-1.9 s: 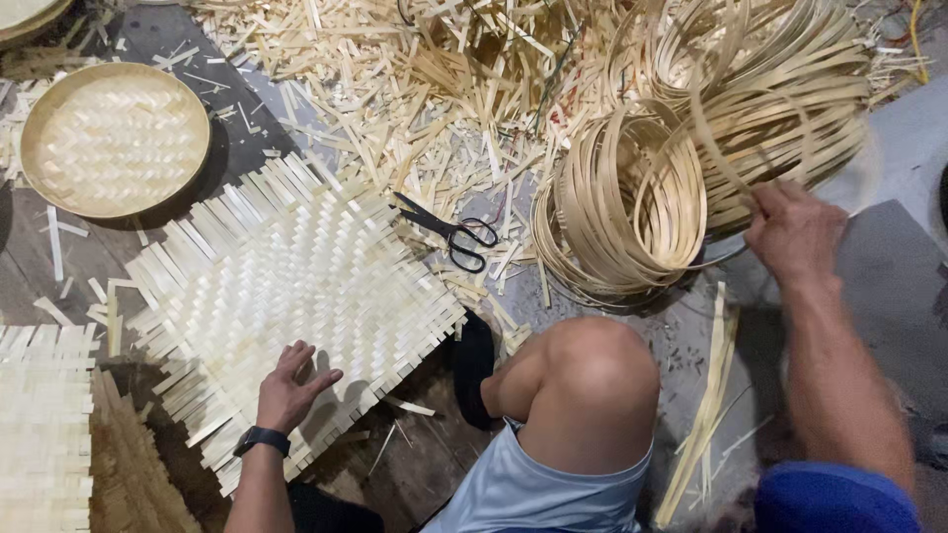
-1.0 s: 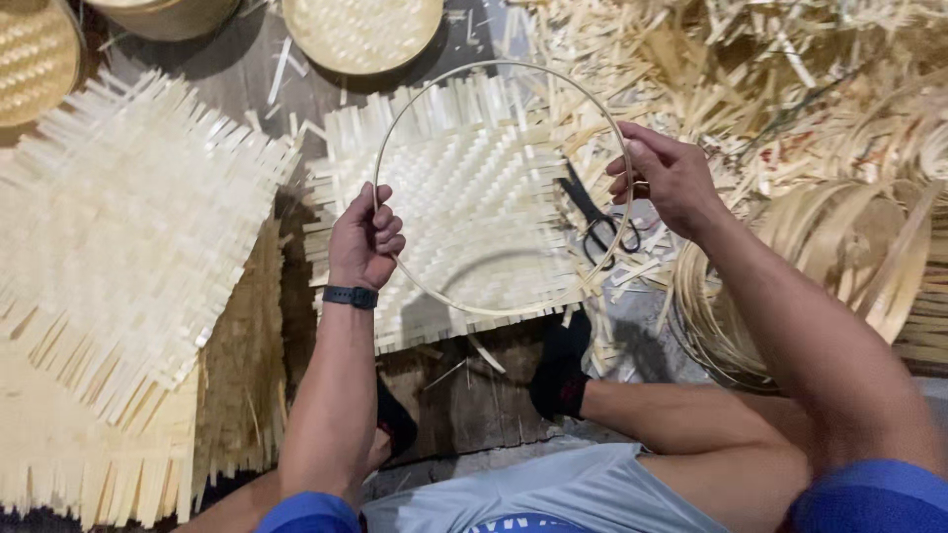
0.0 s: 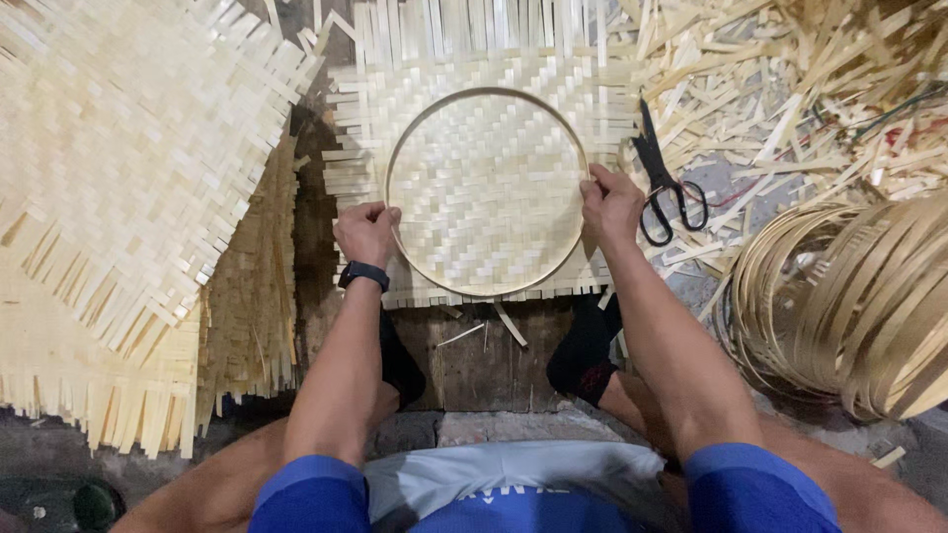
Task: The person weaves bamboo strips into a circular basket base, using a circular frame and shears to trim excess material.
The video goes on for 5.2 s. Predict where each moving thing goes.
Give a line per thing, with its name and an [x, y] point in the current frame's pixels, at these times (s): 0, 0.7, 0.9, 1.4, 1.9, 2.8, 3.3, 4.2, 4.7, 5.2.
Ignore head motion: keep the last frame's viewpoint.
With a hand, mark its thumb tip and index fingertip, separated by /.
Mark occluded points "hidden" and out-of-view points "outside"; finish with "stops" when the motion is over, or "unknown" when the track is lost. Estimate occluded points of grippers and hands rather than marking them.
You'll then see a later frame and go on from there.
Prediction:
thin bamboo hoop: [486, 192] [487, 186] [490, 187] [491, 195] [478, 190] [500, 181] [500, 181] [511, 193] [508, 198] [484, 159]
woven bamboo mat: [486, 155] [486, 155] [486, 155] [486, 155] [486, 155] [499, 168] [497, 184] [507, 199] [499, 206] [483, 155]
left hand: [394, 210]/[382, 206] [392, 210]/[380, 203] [394, 212]/[382, 205] [392, 195]/[384, 195] [382, 192]/[369, 187] [482, 86]/[487, 80] [490, 73]/[481, 94] [432, 83]/[430, 92] [412, 131]/[416, 150] [356, 139]/[368, 148]
right hand: [588, 184]/[593, 168] [586, 165]/[591, 161] [590, 169]/[597, 166] [591, 177]/[598, 173] [545, 193]/[568, 164] [459, 274]/[455, 227] [517, 74]/[516, 85] [454, 70]/[471, 93] [435, 102]/[472, 113] [718, 138]/[735, 137]

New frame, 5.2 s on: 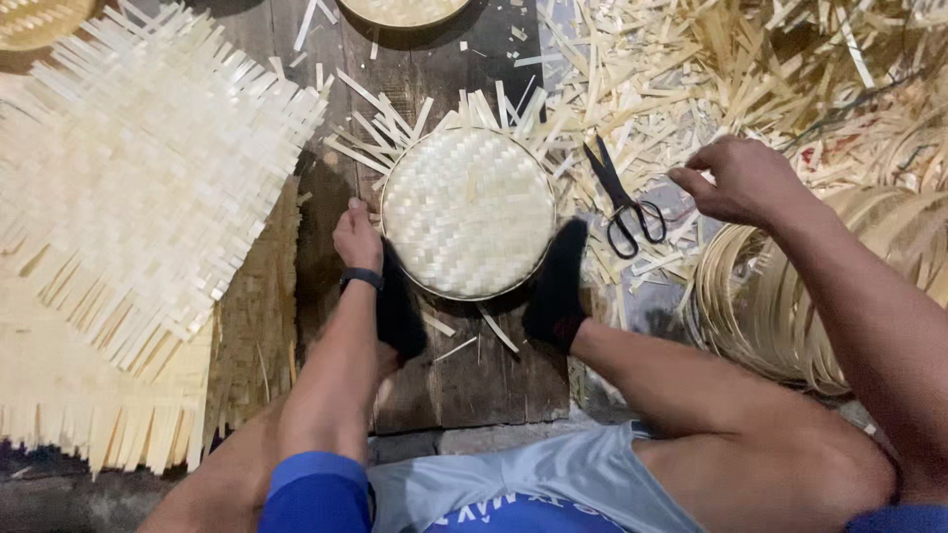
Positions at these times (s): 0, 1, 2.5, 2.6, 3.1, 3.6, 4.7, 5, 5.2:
thin bamboo hoop: [468, 213] [509, 203] [501, 215] [499, 215] [499, 219] [499, 218] [498, 215] stops
woven bamboo mat: [468, 210] [513, 224] [511, 230] [510, 230] [502, 236] [504, 235] [509, 233] [502, 232] [499, 230]
round wooden mold with two cleats: hidden [513, 180] [501, 211] [499, 211] stops
bunch of long bamboo strips: hidden hidden [614, 262] [612, 263] [664, 282] [604, 192] [633, 313] [847, 323] [714, 218]
left hand: [352, 203]/[363, 210] [362, 188]/[363, 179] [532, 281]/[519, 247] [532, 278]/[518, 245] [528, 283]/[514, 247] [530, 288]/[517, 250] [530, 282]/[519, 247] [510, 283]/[488, 243] [445, 295]/[393, 283]
right hand: [667, 181]/[683, 179] [641, 169]/[626, 167] [617, 270]/[633, 273] [622, 269]/[635, 275] [685, 248]/[686, 254] [699, 249]/[701, 242] [728, 301]/[726, 316] [935, 274]/[905, 281] [694, 237]/[679, 245]

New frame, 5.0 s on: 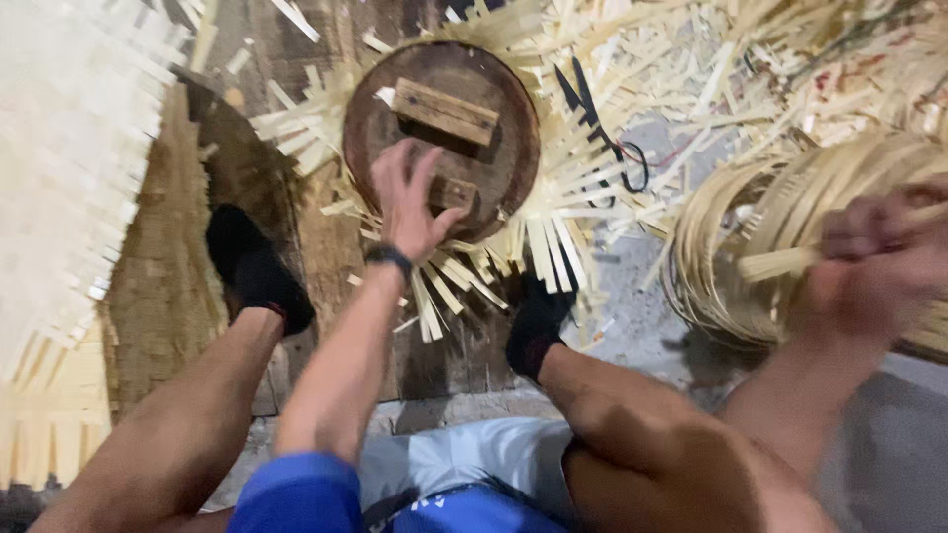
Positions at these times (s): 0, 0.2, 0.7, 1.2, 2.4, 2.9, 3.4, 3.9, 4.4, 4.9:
thin bamboo hoop: [441, 142] [443, 145] [435, 157] [435, 157] [451, 150] [465, 158] [464, 167] [460, 178] [454, 189] [451, 198]
woven bamboo mat: [450, 163] [449, 161] [443, 170] [443, 170] [466, 162] [452, 159] [447, 163] [436, 177] [428, 172] [429, 167]
round wooden mold with two cleats: [441, 142] [443, 143] [438, 155] [438, 155] [461, 147] [471, 152] [468, 161] [463, 172] [457, 183] [454, 192]
black shears: [600, 133] [600, 133] [600, 133] [600, 133] [616, 146] [636, 170] [579, 143] [587, 148] [575, 147] [569, 151]
bunch of long bamboo strips: [815, 255] [689, 140] [517, 96] [508, 142] [817, 384] stops
left hand: [462, 222]/[436, 176] [392, 237]/[331, 225] [224, 224]/[239, 225] [552, 229]/[553, 213] [489, 132]/[402, 134] [506, 200]/[483, 125] [497, 207]/[489, 140] [463, 219]/[489, 170] [458, 220]/[487, 194] [448, 221]/[477, 216]
right hand: [923, 201]/[889, 210] [665, 164]/[647, 175] [504, 154]/[492, 167] [621, 287]/[614, 260] [617, 196]/[637, 171] [621, 199]/[647, 202] [591, 163]/[607, 170] [594, 165]/[621, 165] [585, 175]/[604, 155] [572, 167]/[602, 156]

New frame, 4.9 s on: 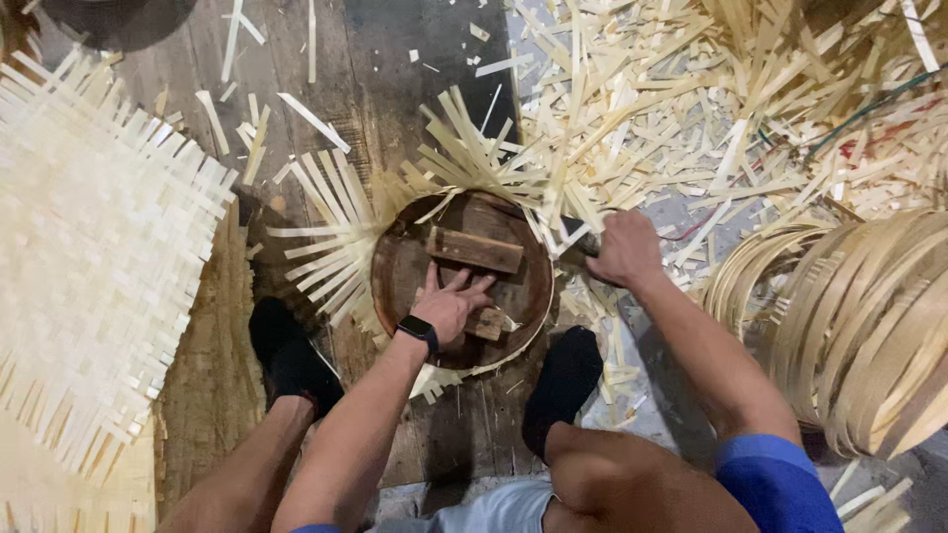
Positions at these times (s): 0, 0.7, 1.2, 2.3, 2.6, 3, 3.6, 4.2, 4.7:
thin bamboo hoop: [462, 281] [460, 285] [452, 289] [452, 285] [452, 285] [448, 284] [446, 291] stops
woven bamboo mat: [437, 259] [440, 260] [441, 262] [452, 275] hidden hidden hidden hidden hidden
round wooden mold with two cleats: [462, 281] [460, 285] [452, 289] [452, 285] [452, 285] [448, 284] [446, 291] stops
black shears: [575, 237] [560, 240] [554, 241] [584, 249] hidden hidden hidden hidden hidden
left hand: [457, 310]/[487, 301] [520, 268]/[437, 252] [516, 305]/[441, 249] [476, 342]/[478, 275] [461, 320]/[483, 276] [453, 323]/[482, 289] [438, 341]/[473, 321] [437, 343]/[438, 308] [490, 323]/[433, 262]
right hand: [582, 250]/[612, 236] [578, 249]/[596, 240] [574, 244]/[586, 240] [583, 253]/[601, 240] [567, 229]/[575, 228] [559, 231]/[564, 218] [565, 240]/[584, 241] [577, 262]/[591, 244] [569, 251]/[591, 247]

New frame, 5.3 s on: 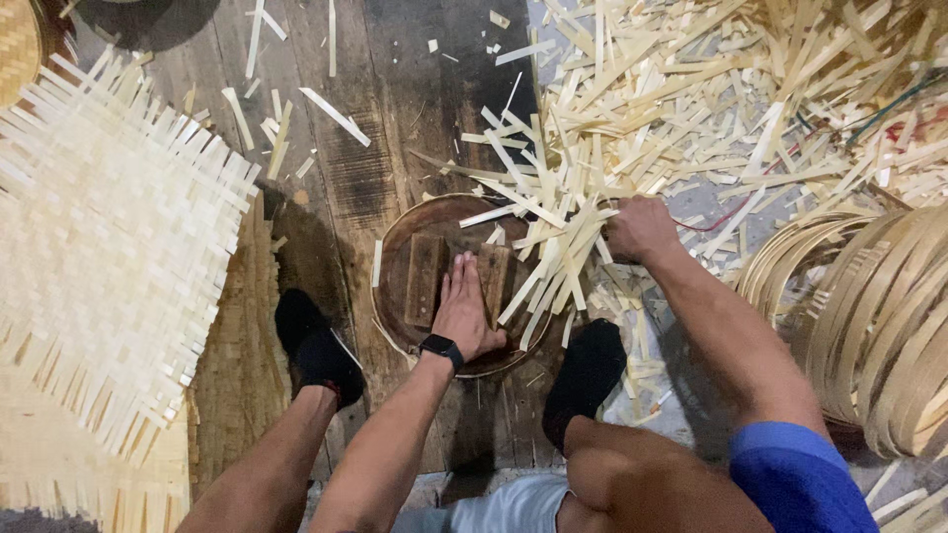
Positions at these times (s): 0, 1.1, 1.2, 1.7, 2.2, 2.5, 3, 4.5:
thin bamboo hoop: [462, 286] [471, 293] [470, 292] [480, 298] [479, 308] [475, 302] [466, 292] [460, 260]
round wooden mold with two cleats: [462, 286] [471, 293] [470, 292] [480, 298] [479, 308] [475, 302] [466, 292] [460, 260]
black shears: hidden [630, 302] [634, 256] [687, 225] [666, 227] stops
left hand: [504, 334]/[466, 255] [506, 347]/[480, 262] [506, 346]/[481, 260] [501, 298]/[492, 257] [498, 223]/[488, 215] [495, 216]/[483, 211] [393, 242]/[384, 245] [392, 304]/[396, 304]
right hand: [605, 233]/[614, 229] [671, 321]/[684, 320] [686, 268]/[682, 269] [668, 257]/[701, 258] [553, 287]/[560, 288] [552, 282]/[560, 285] [546, 306]/[553, 302] [492, 305]/[466, 273]

